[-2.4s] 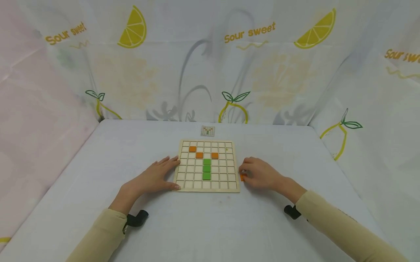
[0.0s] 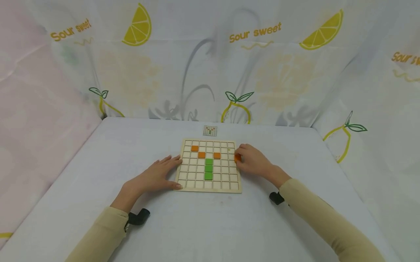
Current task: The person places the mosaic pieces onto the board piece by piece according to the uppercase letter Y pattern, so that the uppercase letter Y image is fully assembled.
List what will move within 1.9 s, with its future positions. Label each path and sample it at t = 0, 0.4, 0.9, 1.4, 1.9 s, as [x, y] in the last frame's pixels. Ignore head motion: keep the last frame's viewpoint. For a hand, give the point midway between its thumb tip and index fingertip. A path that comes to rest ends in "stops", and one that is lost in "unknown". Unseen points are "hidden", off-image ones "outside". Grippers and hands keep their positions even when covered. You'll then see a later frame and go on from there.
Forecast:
orange square mosaic tile: [238, 157] [232, 154] [229, 150] [226, 149] [225, 149]
right hand: [232, 160] [228, 156] [224, 153] [221, 150] [219, 150]

